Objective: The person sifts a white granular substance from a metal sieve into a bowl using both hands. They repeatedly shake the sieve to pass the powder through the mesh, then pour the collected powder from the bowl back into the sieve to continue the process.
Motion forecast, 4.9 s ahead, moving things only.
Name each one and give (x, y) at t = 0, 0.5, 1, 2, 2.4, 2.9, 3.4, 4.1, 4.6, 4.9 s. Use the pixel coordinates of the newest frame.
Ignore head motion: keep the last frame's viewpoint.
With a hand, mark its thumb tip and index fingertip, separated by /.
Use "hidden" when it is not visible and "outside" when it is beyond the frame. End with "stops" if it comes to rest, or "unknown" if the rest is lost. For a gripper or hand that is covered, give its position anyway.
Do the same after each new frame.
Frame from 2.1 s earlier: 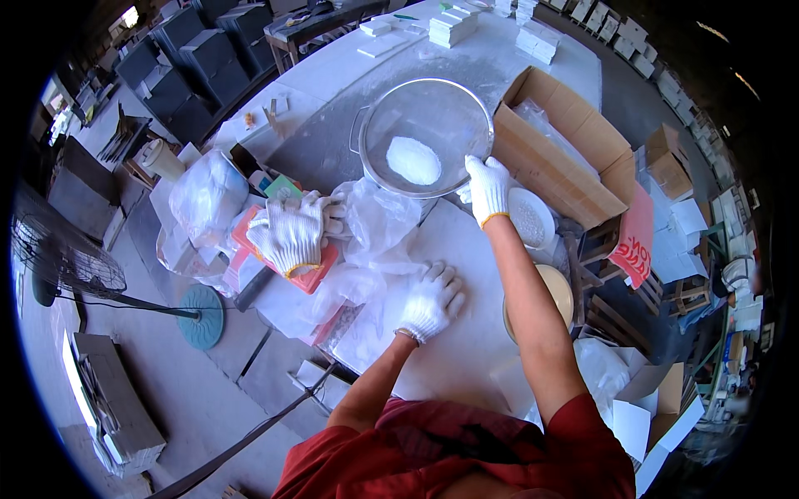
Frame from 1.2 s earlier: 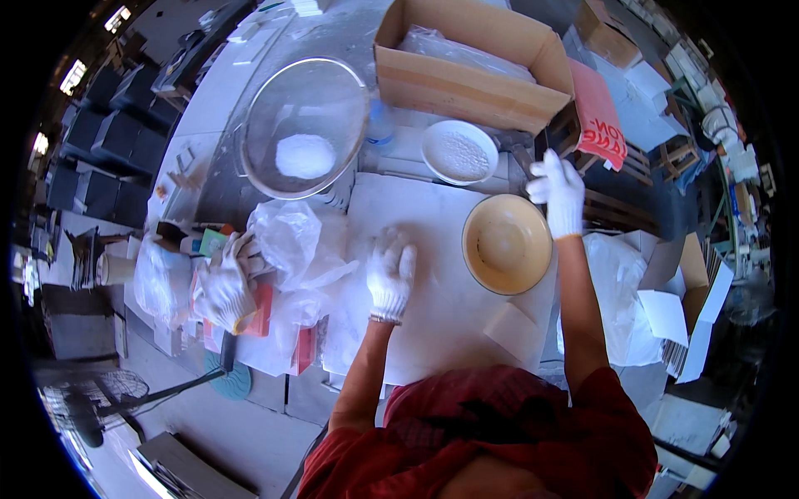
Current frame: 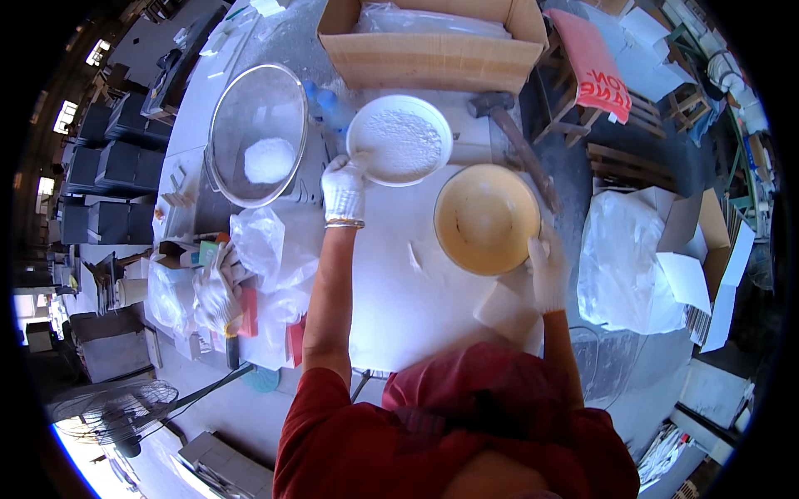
white bowl: (399, 140) (368, 238) (385, 263) (396, 269) (381, 252) (357, 214) (434, 189) (410, 125) stops
yellow enamel bowl: (487, 220) (487, 221) (489, 218) (488, 217) (488, 218) (485, 215) (455, 215) (416, 134) stops
left hand: (362, 156)/(363, 161) (333, 244)/(330, 247) (353, 263)/(351, 260) (356, 287)/(350, 256) (342, 270)/(333, 239) (327, 244)/(311, 214) (396, 198)/(390, 202) (388, 280)/(363, 259) (375, 282)/(354, 257) (393, 268)/(366, 250)
right hand: (534, 238)/(539, 224) (529, 232)/(530, 222) (528, 229)/(530, 220) (526, 227)/(527, 219) (526, 227)/(528, 219) (525, 219)/(526, 220) (505, 191)/(508, 195) (460, 136)/(459, 137) (522, 259)/(524, 245) (496, 314)/(516, 281)

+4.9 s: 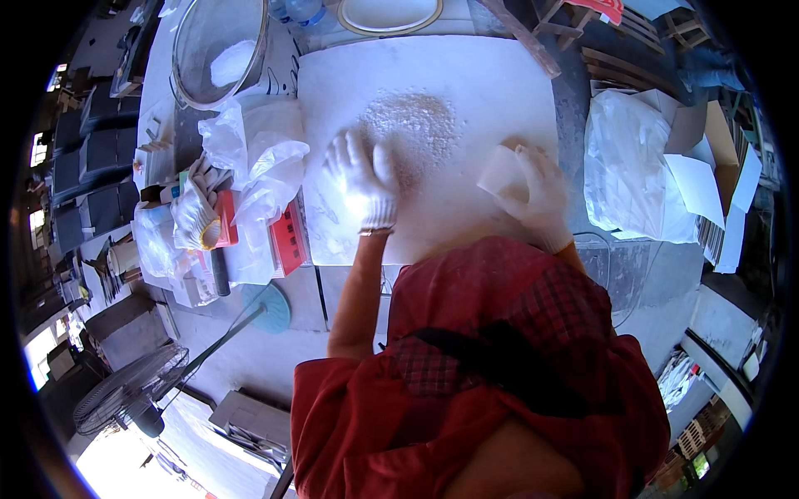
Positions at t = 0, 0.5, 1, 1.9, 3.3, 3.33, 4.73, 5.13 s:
white rectangular plastic scraper: (503, 175) (503, 173) (477, 134) (315, 80) (323, 71) stops
left hand: (381, 148)/(349, 133) (439, 232)/(430, 186) (426, 148)/(401, 109) (376, 140)/(362, 120) (378, 131)/(367, 114) (377, 131)/(365, 114) (374, 131)/(363, 120) (372, 130)/(360, 118)
right hand: (503, 190)/(520, 150) (496, 196)/(508, 144) (473, 157)/(488, 103) (339, 95)/(305, 70) (355, 30)/(354, 27) (338, 21)/(340, 25) (272, 10)/(282, 19) (274, 11)/(285, 19)

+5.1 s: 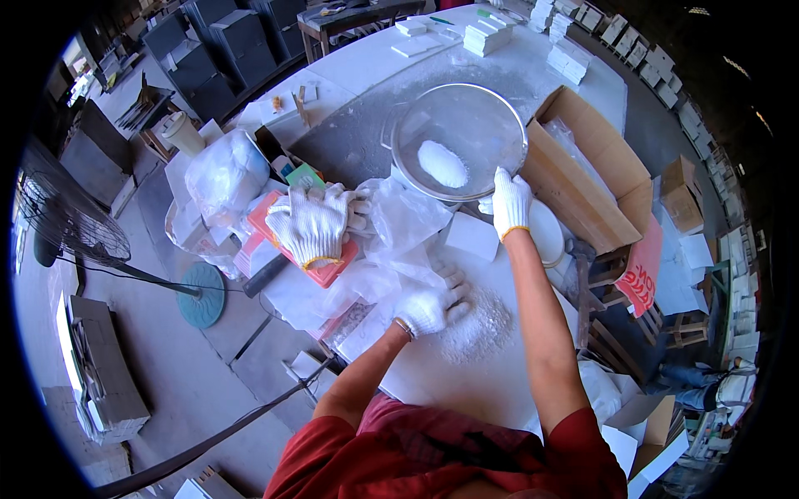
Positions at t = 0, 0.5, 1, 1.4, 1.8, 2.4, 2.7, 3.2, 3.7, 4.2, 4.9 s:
round metal mesh sieve: (458, 141) (456, 144) (455, 144) (453, 144) (470, 141) (472, 141) (468, 141) (469, 143) (552, 242) (547, 309) (546, 288)
right hand: (495, 166)/(489, 175) (498, 166)/(491, 177) (495, 169)/(489, 179) (499, 165)/(493, 177) (508, 163)/(500, 180) (511, 163)/(503, 179) (508, 163)/(502, 180) (515, 166)/(505, 177) (588, 284)/(581, 283) (571, 355)/(574, 360) (581, 338)/(585, 340)

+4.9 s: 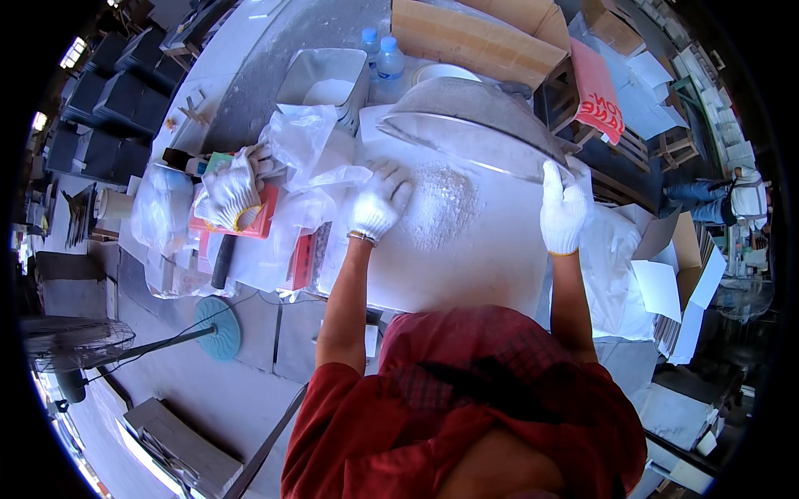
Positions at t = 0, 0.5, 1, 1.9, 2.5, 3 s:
round metal mesh sieve: (472, 127) (485, 129) (489, 117) (324, 57) stops
right hand: (543, 166)/(551, 166) (550, 157)/(554, 153) (554, 146)/(554, 141) (373, 142)/(396, 106) (368, 141)/(376, 116) (500, 163)/(492, 152)

